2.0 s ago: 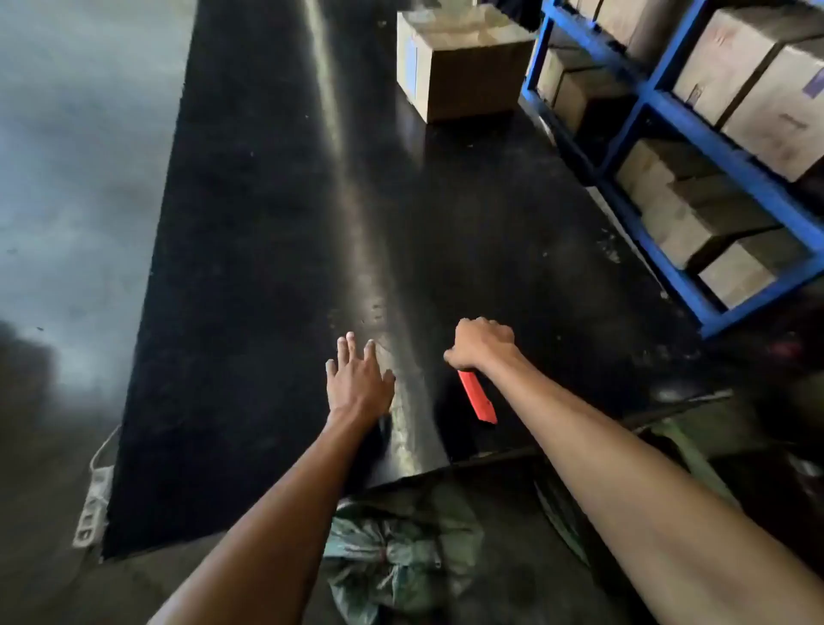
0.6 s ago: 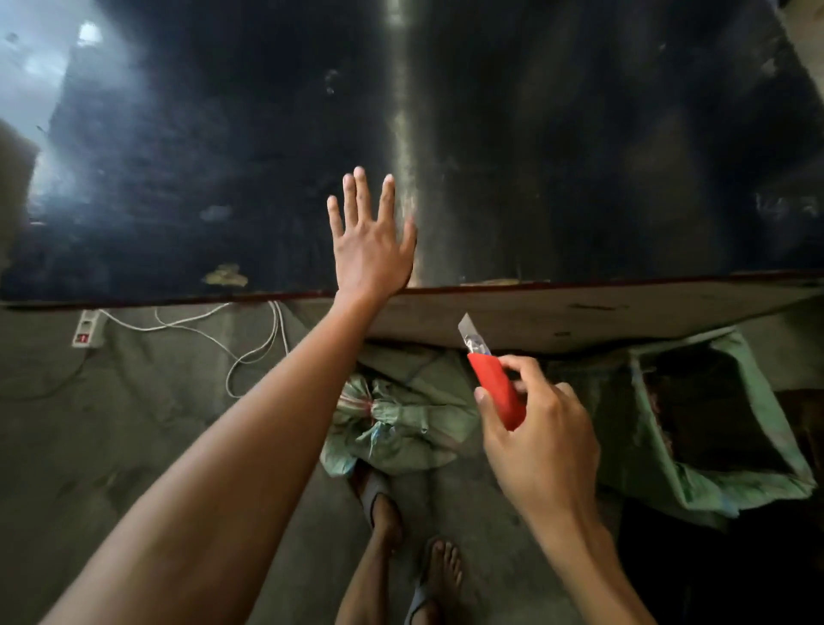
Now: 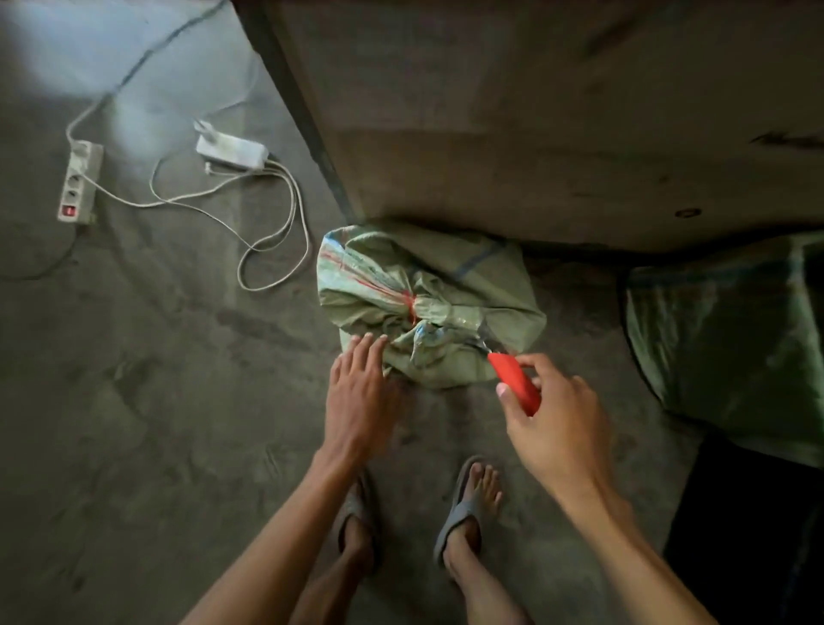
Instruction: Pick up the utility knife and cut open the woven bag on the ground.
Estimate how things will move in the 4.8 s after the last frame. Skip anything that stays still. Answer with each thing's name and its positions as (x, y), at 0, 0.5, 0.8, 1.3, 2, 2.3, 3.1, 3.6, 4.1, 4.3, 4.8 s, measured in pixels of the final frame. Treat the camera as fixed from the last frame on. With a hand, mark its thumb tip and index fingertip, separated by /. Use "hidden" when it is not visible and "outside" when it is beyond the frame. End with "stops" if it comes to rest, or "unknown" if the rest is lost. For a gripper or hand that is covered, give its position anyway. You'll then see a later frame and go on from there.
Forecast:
red utility knife: (510, 375) (484, 292) (489, 288) (481, 323) (435, 371) (448, 356) (450, 356) (454, 350) (448, 345) (445, 340) (481, 345)
green woven bag with stripes: (429, 307) (429, 307) (440, 330) (447, 377) (416, 372) (422, 363) (424, 374) (426, 376) (422, 368) (424, 365) (436, 363)
red plastic string: (409, 307) (409, 307) (415, 300) (426, 334) (388, 334) (384, 314) (388, 328) (391, 327) (393, 325) (392, 323) (402, 325)
left hand: (399, 381)/(380, 342) (401, 318)/(412, 278) (402, 306)/(414, 274) (429, 333)/(408, 318) (414, 320)/(418, 306) (403, 293)/(420, 299) (405, 304)/(421, 302) (406, 304)/(423, 305) (404, 304)/(423, 298) (403, 302)/(425, 300) (413, 306)/(429, 303)
right hand: (496, 385)/(511, 364) (473, 301)/(483, 281) (484, 301)/(489, 278) (473, 337)/(480, 311) (427, 383)/(431, 364) (439, 369)/(446, 343) (440, 369)/(445, 339) (443, 366)/(452, 336) (440, 355)/(456, 333) (440, 347)/(456, 329) (471, 354)/(489, 326)

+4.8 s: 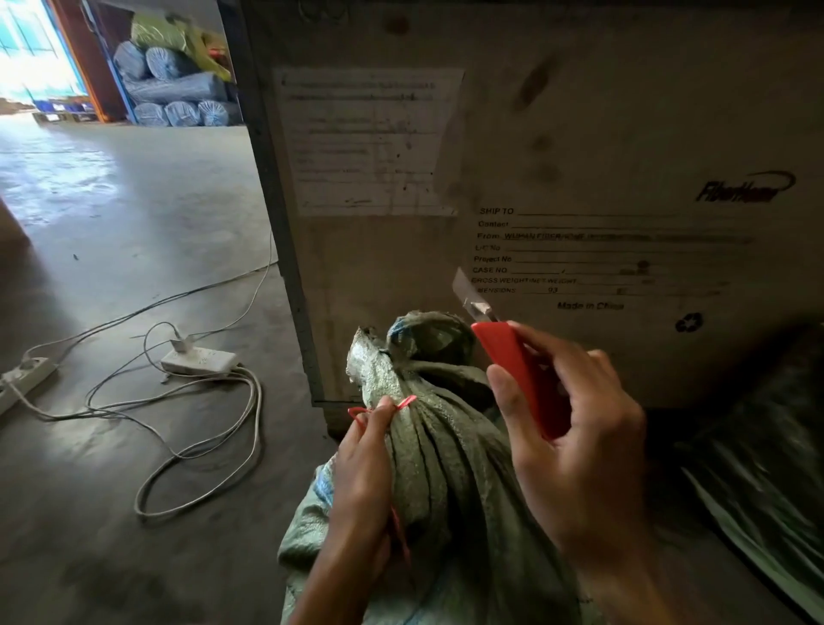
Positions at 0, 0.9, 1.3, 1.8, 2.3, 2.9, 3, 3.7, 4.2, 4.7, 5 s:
red utility knife: (509, 357) (567, 341) (492, 356) (476, 354) (443, 389) (433, 399) (420, 422) (517, 363) (553, 355) (559, 363) (532, 367)
green woven bag with stripes: (438, 503) (468, 472) (434, 477) (411, 478) (414, 475) (417, 474) (407, 473) (440, 472) (449, 473) (467, 496) (438, 524)
red plastic string: (373, 411) (436, 436) (398, 462) (356, 487) (382, 482) (383, 473) (370, 461) (402, 482) (362, 478) (360, 539) (362, 569)
left hand: (391, 395)/(415, 406) (418, 404)/(433, 445) (419, 403)/(353, 445) (383, 376)/(406, 372) (365, 359)/(385, 353) (367, 348)/(389, 349) (348, 349)/(366, 343) (403, 358)/(450, 390) (404, 365)/(439, 409) (455, 474)/(446, 394) (447, 404)/(366, 377)
right hand: (496, 368)/(512, 323) (579, 345)/(542, 362) (516, 364)/(480, 374) (502, 361)/(447, 375) (469, 380)/(435, 409) (453, 389)/(437, 435) (434, 409)/(437, 459) (448, 396)/(474, 362) (501, 381)/(493, 367) (499, 391)/(519, 361) (463, 409)/(486, 384)

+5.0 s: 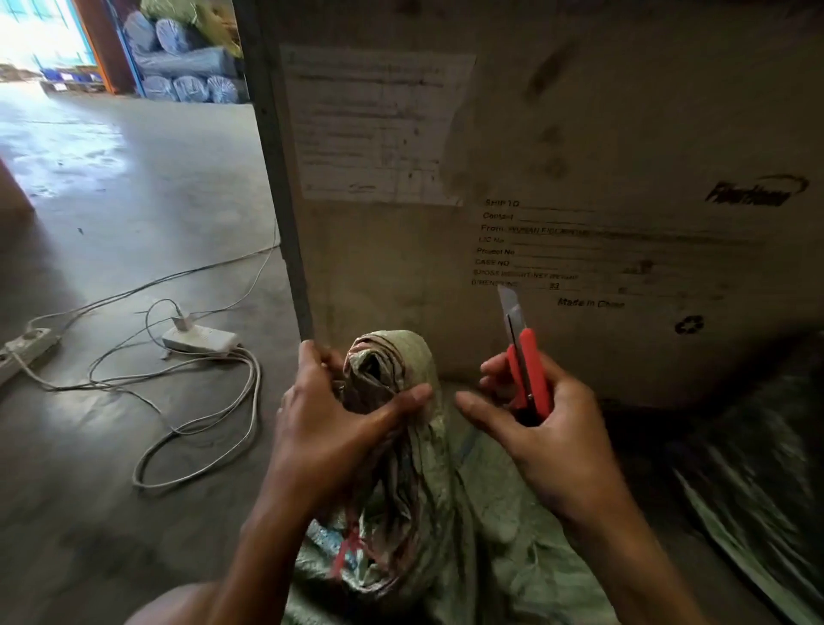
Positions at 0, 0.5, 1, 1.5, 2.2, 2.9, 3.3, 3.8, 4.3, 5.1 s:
red utility knife: (527, 361) (491, 377) (426, 393) (425, 388) (475, 390) (516, 362) (488, 370) (500, 366) (454, 374) (443, 373)
green woven bag with stripes: (425, 509) (410, 503) (376, 480) (385, 476) (382, 476) (436, 487) (422, 489) (423, 486) (409, 472) (406, 468)
red plastic string: (349, 548) (324, 560) (317, 539) (322, 542) (312, 529) (320, 547) hidden hidden hidden hidden
left hand: (440, 393)/(362, 362) (390, 370)/(371, 374) (308, 335)/(327, 366) (337, 337)/(332, 380) (303, 327)/(344, 350) (418, 404)/(419, 381) (406, 437)/(409, 404) (408, 437)/(414, 391) (407, 416)/(383, 360) (416, 423)/(388, 358)
right hand: (456, 399)/(480, 375) (422, 423)/(453, 385) (421, 399)/(405, 371) (418, 399)/(403, 363) (441, 400)/(452, 404) (487, 380)/(487, 361) (456, 386)/(461, 378) (463, 381)/(474, 372) (450, 385)/(442, 358) (445, 383)/(434, 356)

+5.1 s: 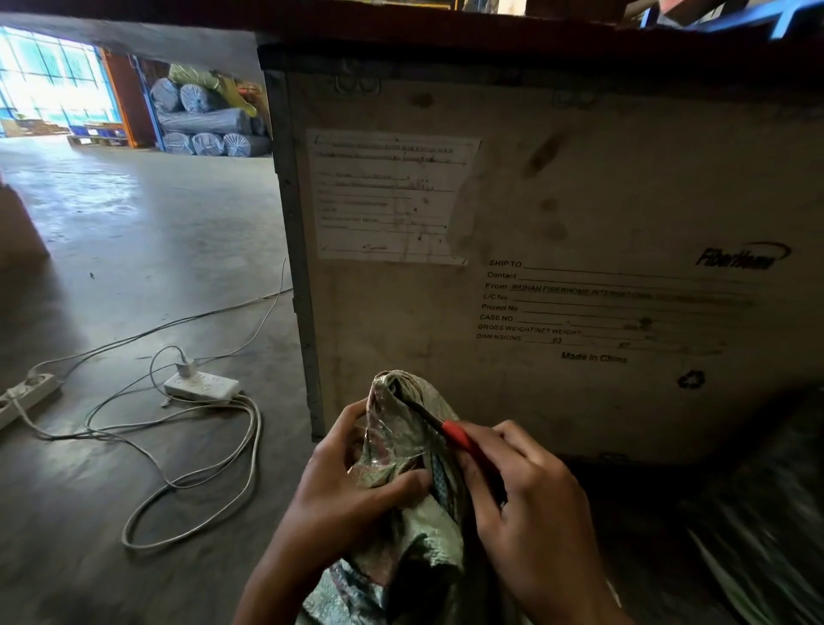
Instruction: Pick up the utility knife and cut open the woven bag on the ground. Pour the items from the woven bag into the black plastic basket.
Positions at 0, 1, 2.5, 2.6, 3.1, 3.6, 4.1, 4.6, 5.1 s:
red utility knife: (456, 436) (487, 468) (496, 445) (523, 445) (652, 521) outside outside stops
green woven bag with stripes: (418, 535) (412, 551) (412, 561) (430, 571) outside outside outside (472, 564) (480, 551)
left hand: (428, 486)/(399, 417) (355, 407)/(355, 415) (381, 407)/(402, 395) (429, 441)/(378, 387) (526, 493)/(472, 404) (543, 527)/(517, 435) (512, 478)/(490, 404) (421, 449)/(434, 420) (420, 442)/(435, 430)
right hand: (458, 447)/(446, 417) (467, 480)/(465, 472) (441, 486)/(451, 467) (475, 477)/(473, 468) (656, 562)/(656, 548) outside (615, 489)/(596, 510) (521, 445)/(534, 414) (540, 469)/(538, 420)

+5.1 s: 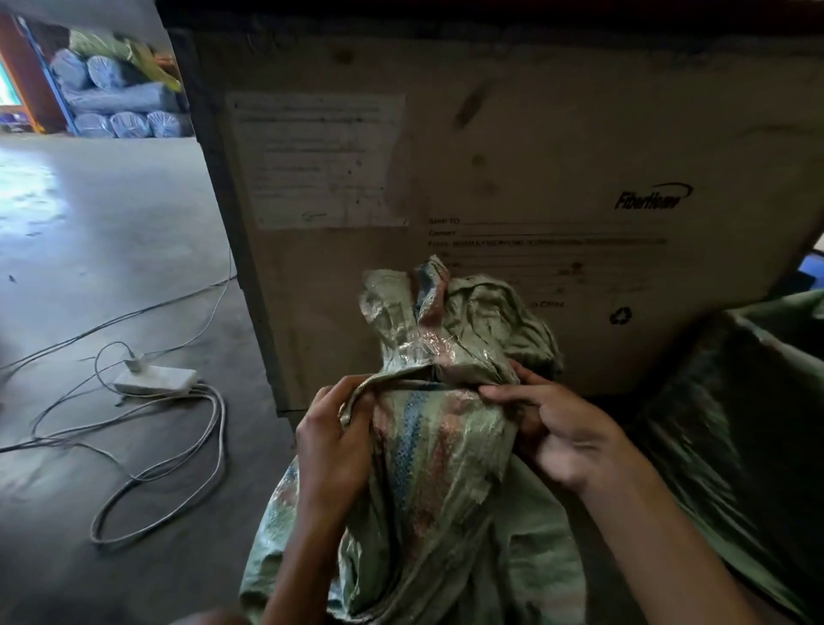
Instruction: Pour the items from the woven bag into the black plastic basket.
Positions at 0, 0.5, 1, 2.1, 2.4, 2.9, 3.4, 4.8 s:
green woven bag with stripes: (431, 477) (433, 464) (439, 468) (415, 438) (427, 443) (431, 467) (431, 473) hidden
left hand: (371, 392)/(385, 380) (411, 406)/(409, 383) (399, 402)/(398, 392) (360, 387)/(383, 376) (366, 386)/(380, 370) (292, 400)/(311, 396) (444, 492)/(393, 387) unknown
right hand: (477, 398)/(476, 358) (459, 373)/(455, 368) (472, 373)/(467, 385) (458, 374)/(468, 355) (475, 376)/(487, 347) (556, 362)/(562, 337) (466, 400)/(479, 345) unknown

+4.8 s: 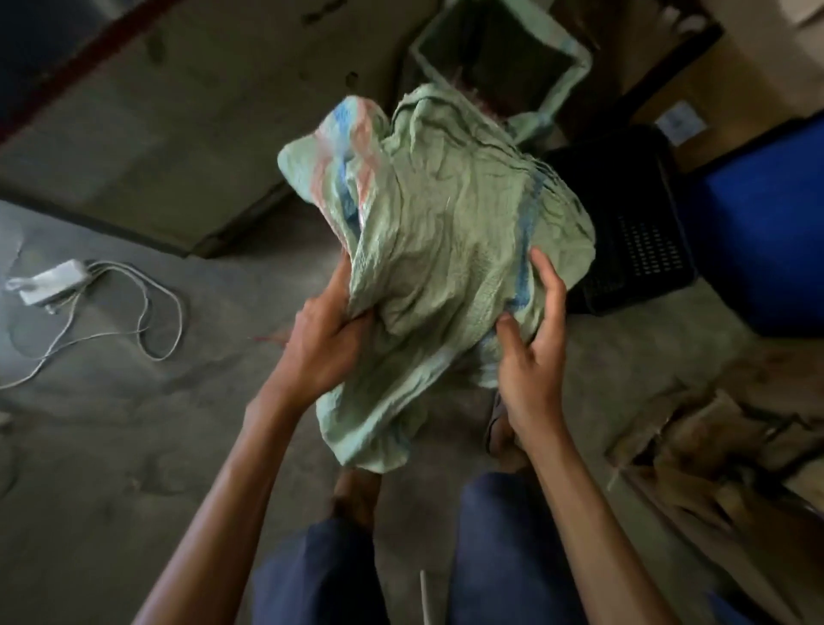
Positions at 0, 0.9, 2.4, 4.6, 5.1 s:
green woven bag with stripes: (431, 271) (688, 283) (562, 341) hidden hidden
left hand: (368, 313)/(362, 227) (671, 245)/(672, 203) (576, 279)/(571, 260) unknown
right hand: (505, 313)/(533, 257) (728, 288)/(756, 253) (596, 330)/(617, 311) unknown

